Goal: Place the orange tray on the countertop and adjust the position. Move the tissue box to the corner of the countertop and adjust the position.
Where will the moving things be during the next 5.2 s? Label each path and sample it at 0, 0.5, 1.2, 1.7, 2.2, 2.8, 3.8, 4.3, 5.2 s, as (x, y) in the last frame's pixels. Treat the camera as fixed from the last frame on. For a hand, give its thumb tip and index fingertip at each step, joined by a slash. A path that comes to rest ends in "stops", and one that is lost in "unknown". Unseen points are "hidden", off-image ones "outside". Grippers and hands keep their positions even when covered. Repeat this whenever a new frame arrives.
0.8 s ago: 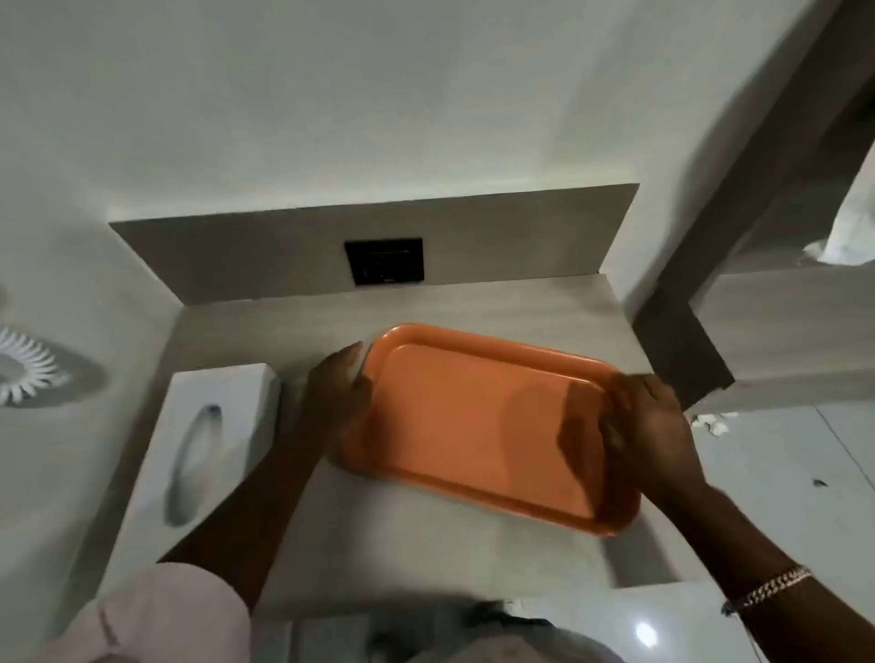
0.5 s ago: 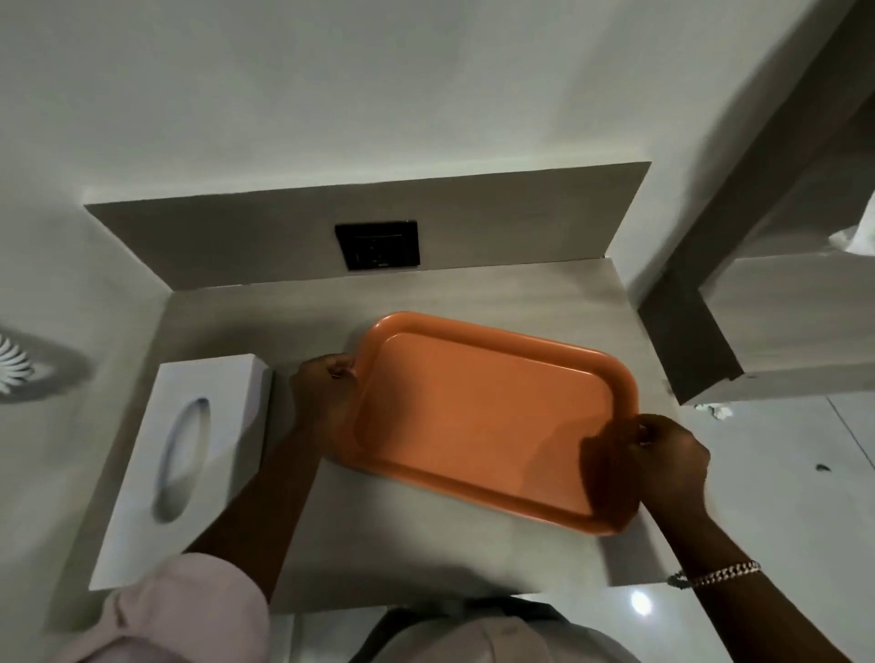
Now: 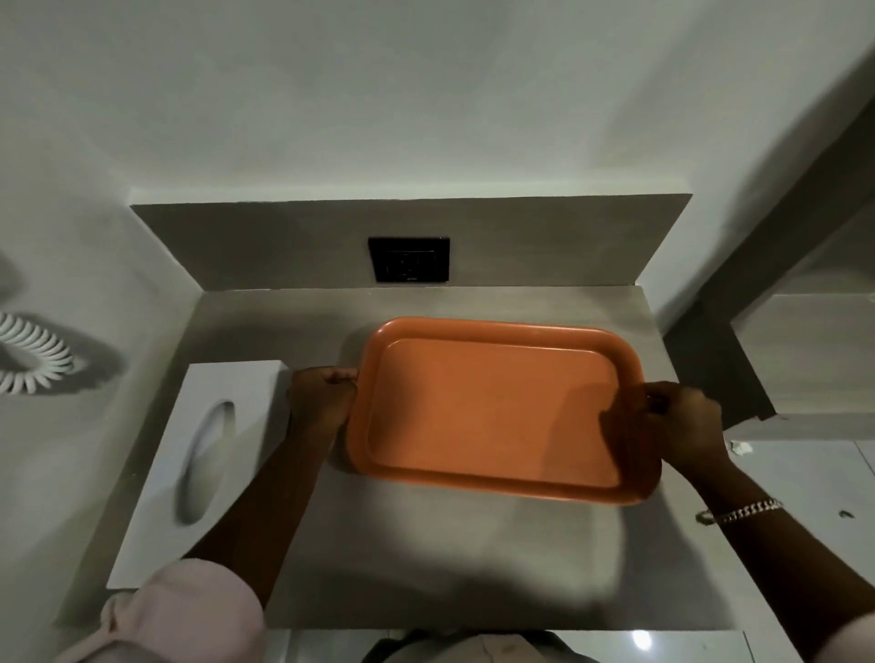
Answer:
orange plastic tray: (500, 409) (491, 396) (491, 396) (485, 370) (483, 348) (468, 348) stops
white tissue box: (208, 465) (208, 465) (208, 465) (208, 465) (208, 465) (208, 465) (194, 459) (162, 443) (154, 442)
left hand: (353, 391)/(361, 377) (349, 388)/(356, 373) (471, 526)/(454, 457) (470, 488)/(449, 427) (463, 455)/(445, 399) (377, 465)/(334, 411) (248, 472)/(147, 451) (216, 457)/(112, 438) (222, 542)/(173, 479)
right hand: (644, 410)/(633, 408) (622, 381)/(617, 387) (499, 530)/(523, 462) (494, 487)/(519, 426) (490, 456)/(512, 400) (403, 488)/(415, 414) (304, 542)/(295, 467) (307, 542)/(298, 467) (216, 490)/(172, 433)

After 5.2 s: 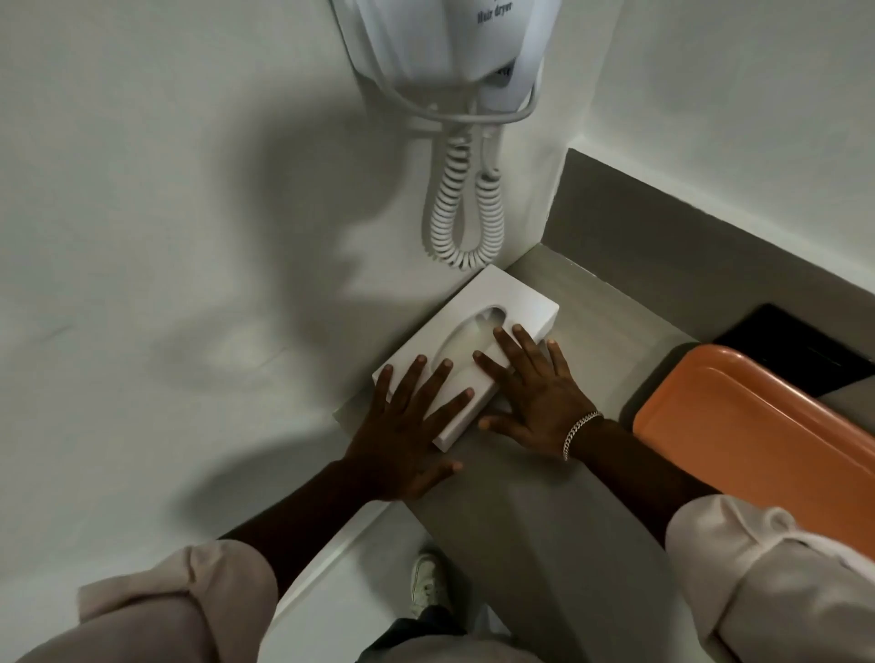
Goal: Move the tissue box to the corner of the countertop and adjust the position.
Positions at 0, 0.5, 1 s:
white tissue box: (468, 350) (494, 317) (527, 287)
left hand: (461, 464)/(462, 389) (480, 421)/(485, 352) (515, 386)/(520, 318)
right hand: (480, 420)/(478, 351) (502, 384)/(503, 319) (534, 350)/(536, 286)

